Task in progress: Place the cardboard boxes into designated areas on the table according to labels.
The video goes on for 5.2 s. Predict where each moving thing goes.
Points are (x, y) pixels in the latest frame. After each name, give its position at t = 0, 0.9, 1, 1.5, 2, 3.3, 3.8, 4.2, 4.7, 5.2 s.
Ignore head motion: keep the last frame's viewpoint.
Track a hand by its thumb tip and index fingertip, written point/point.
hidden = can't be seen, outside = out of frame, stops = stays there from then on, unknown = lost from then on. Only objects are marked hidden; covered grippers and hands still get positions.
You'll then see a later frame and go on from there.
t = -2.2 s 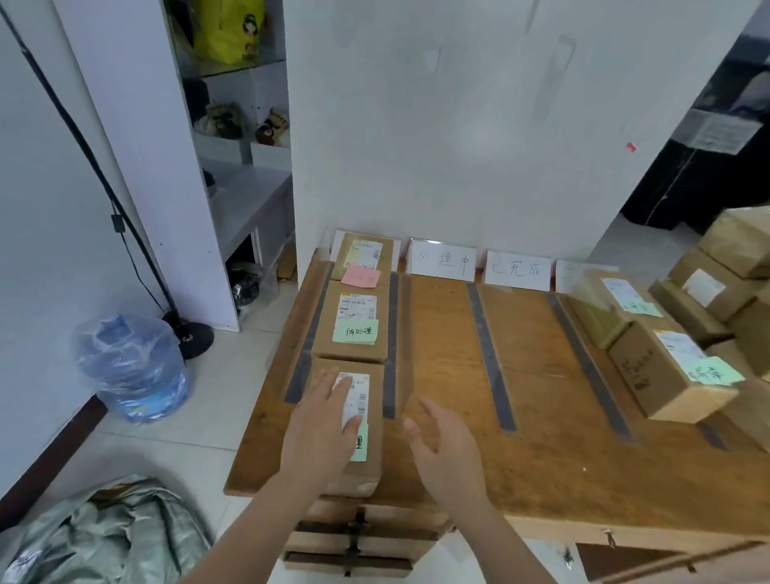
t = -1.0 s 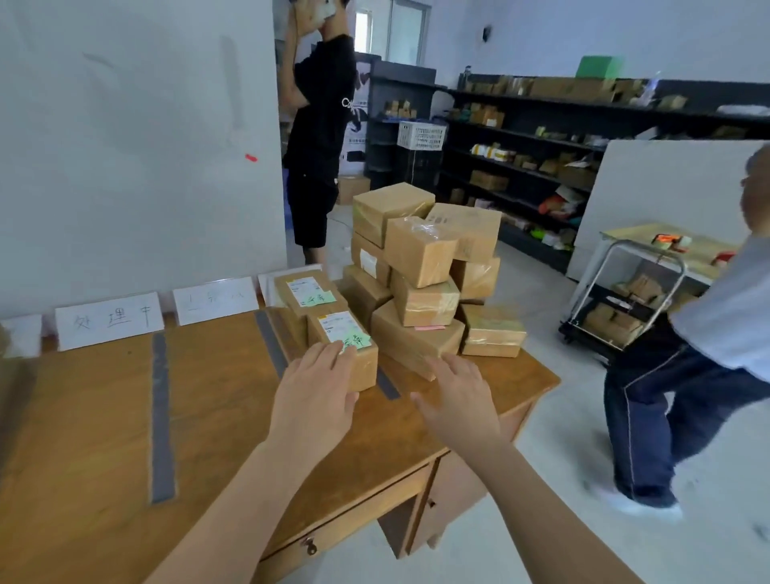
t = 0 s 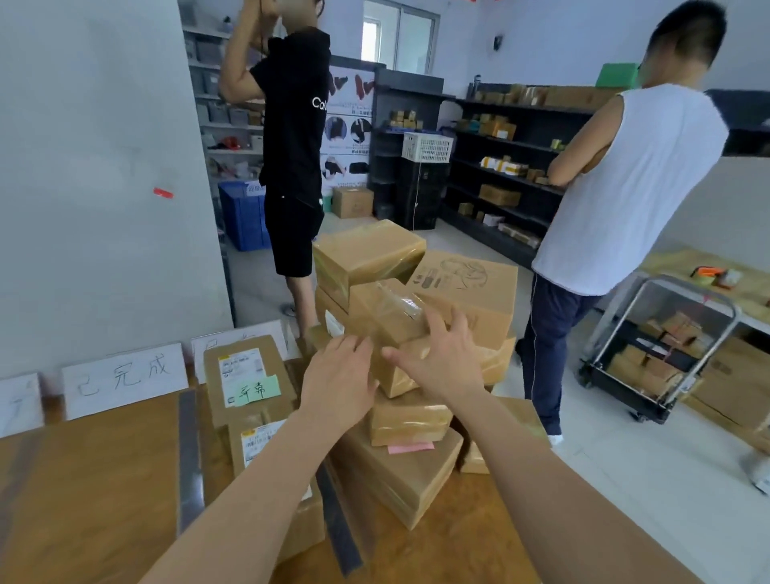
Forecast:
small cardboard box with green note: (395, 331) (372, 326) (365, 328) (337, 377) (207, 475) outside outside outside outside outside
left hand: (380, 370)/(373, 329) (367, 342)/(359, 324) (366, 345)/(355, 328) (348, 404)/(321, 375) (229, 544)/(189, 510) outside outside outside outside outside
right hand: (385, 347)/(426, 303) (429, 328)/(411, 340) (427, 337)/(414, 335) (416, 399)/(399, 362) (283, 528)/(276, 455) outside outside outside outside outside

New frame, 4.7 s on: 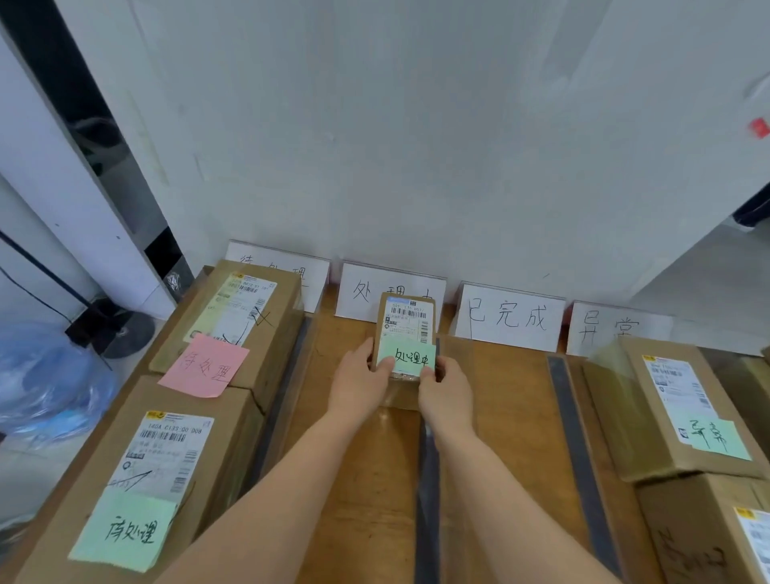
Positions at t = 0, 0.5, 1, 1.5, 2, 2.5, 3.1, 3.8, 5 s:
left hand: (390, 355)/(388, 339) (391, 354)/(382, 334) (416, 368)/(406, 322) (608, 543)/(592, 453) outside outside outside outside outside
right hand: (429, 365)/(429, 353) (420, 363)/(427, 343) (449, 383)/(461, 339) (708, 569)/(729, 472) outside outside outside outside unknown

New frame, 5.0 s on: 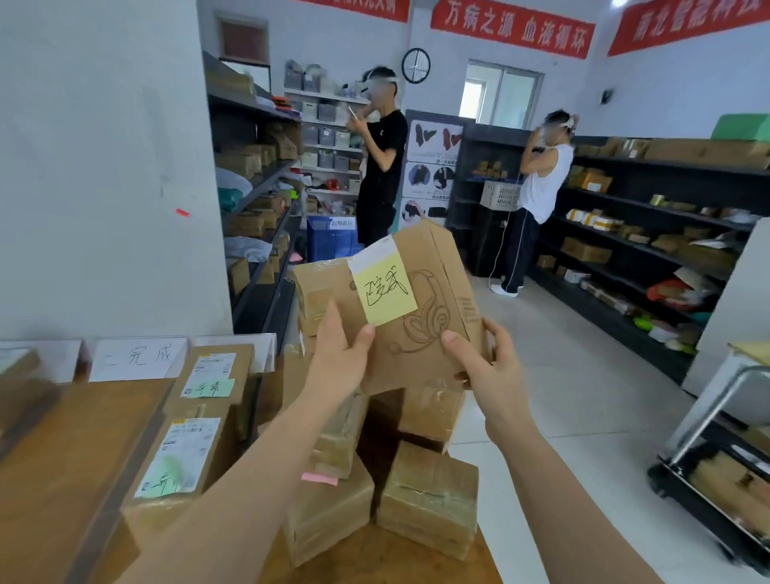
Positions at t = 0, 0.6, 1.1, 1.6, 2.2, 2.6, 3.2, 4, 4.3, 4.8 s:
flat headset-print box with yellow note: (407, 308) (295, 339) (124, 377) outside (43, 403) (80, 399) (114, 399) (104, 396) stops
left hand: (373, 321)/(340, 287) (252, 369)/(221, 352) (19, 419)/(8, 391) outside outside outside (55, 408)/(56, 394) (60, 405)/(54, 376) (54, 391)/(61, 354) (98, 407)/(105, 360)
right hand: (443, 333)/(471, 315) (351, 372)/(358, 351) (145, 403)/(183, 387) outside/(29, 418) (38, 411)/(67, 393) (79, 408)/(117, 379) (104, 403)/(130, 382) (83, 400)/(118, 372) (82, 385)/(113, 351) (166, 414)/(192, 365)

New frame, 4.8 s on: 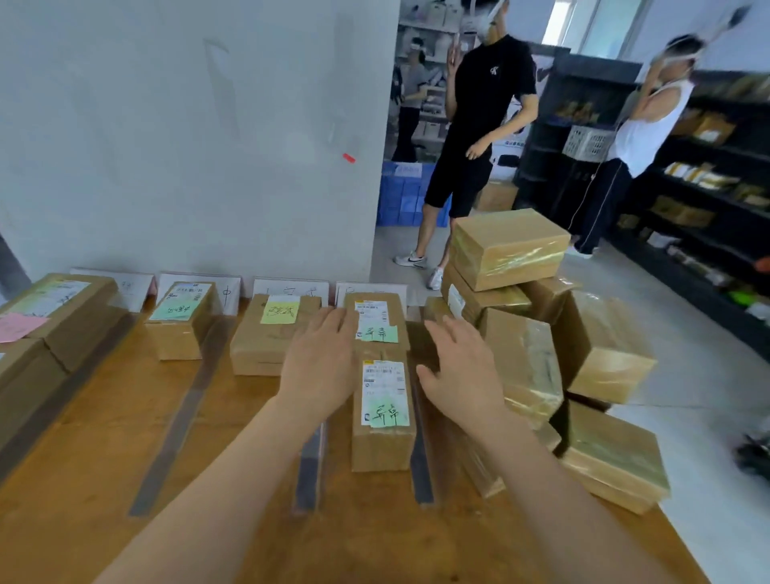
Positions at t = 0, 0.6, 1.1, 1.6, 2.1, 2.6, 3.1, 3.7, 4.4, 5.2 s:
taped cardboard box with pink note: (522, 364) (522, 364) (507, 366) (507, 357) (498, 366) (506, 372) (512, 339) (442, 344) (109, 471) outside
left hand: (361, 346)/(357, 304) (485, 391)/(489, 347) (513, 401)/(497, 344) (562, 347)/(476, 339) (493, 362)/(483, 365) (536, 359)/(471, 350) (523, 344)/(488, 340) (433, 375)/(414, 361) (6, 578)/outside outside
right hand: (418, 359)/(428, 314) (533, 415)/(553, 367) (552, 407)/(563, 364) (571, 372)/(553, 347) (568, 327)/(557, 321) (575, 336)/(556, 338) (566, 344)/(566, 330) (505, 358)/(499, 329) (158, 509)/(173, 443) outside

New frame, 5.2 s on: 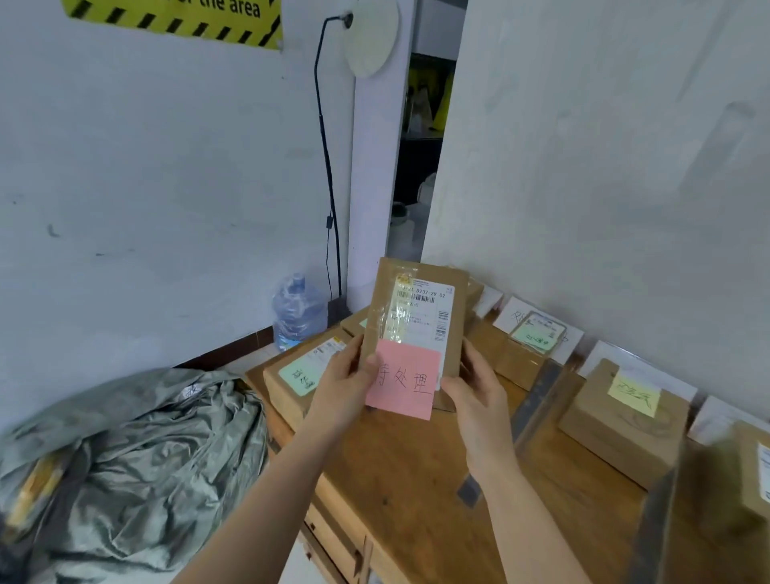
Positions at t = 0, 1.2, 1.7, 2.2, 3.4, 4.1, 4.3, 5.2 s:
taped cardboard box with pink note: (414, 336) (442, 259) (448, 272) stops
left hand: (376, 350)/(379, 334) (417, 242)/(420, 244) (424, 251)/(427, 256) (427, 252)/(432, 243) outside outside outside outside
right hand: (436, 369)/(453, 334) (439, 260)/(455, 254) (444, 268)/(460, 264) (450, 266)/(471, 262) outside outside outside outside

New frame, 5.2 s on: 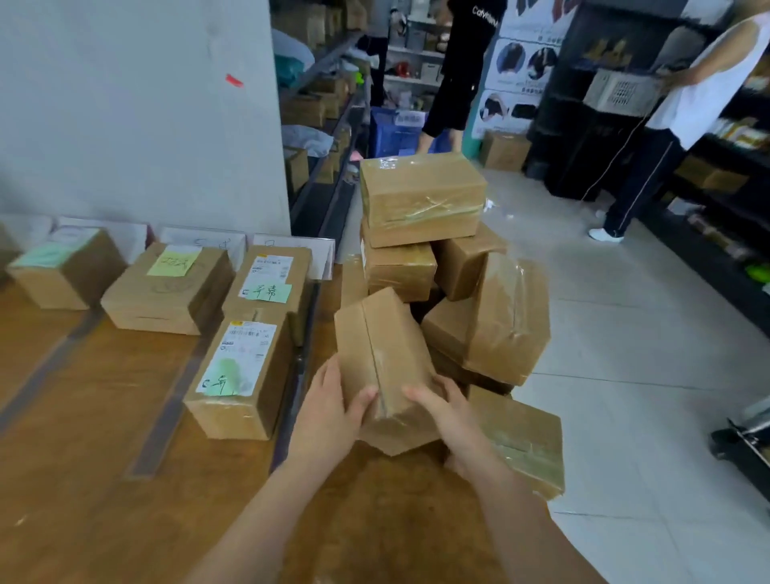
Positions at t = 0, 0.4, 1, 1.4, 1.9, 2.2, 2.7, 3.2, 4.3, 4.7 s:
large cardboard box with green note: (386, 370) (402, 354) (331, 354) (259, 376) (146, 395) (25, 410) outside (31, 371) (56, 357) (21, 365)
left hand: (374, 380)/(338, 345) (305, 348)/(308, 333) (284, 412)/(278, 373) (218, 430)/(203, 383) (90, 467)/(65, 422) outside outside outside/(1, 362) (56, 363)/(49, 334) (55, 327)/(64, 279)
right hand: (398, 383)/(427, 374) (457, 386)/(430, 383) (404, 416)/(400, 377) (263, 450)/(326, 365) (192, 475)/(222, 372) (73, 477)/(83, 388) outside/(10, 377) (53, 392)/(80, 362) (82, 373)/(121, 338) (91, 347)/(133, 311)

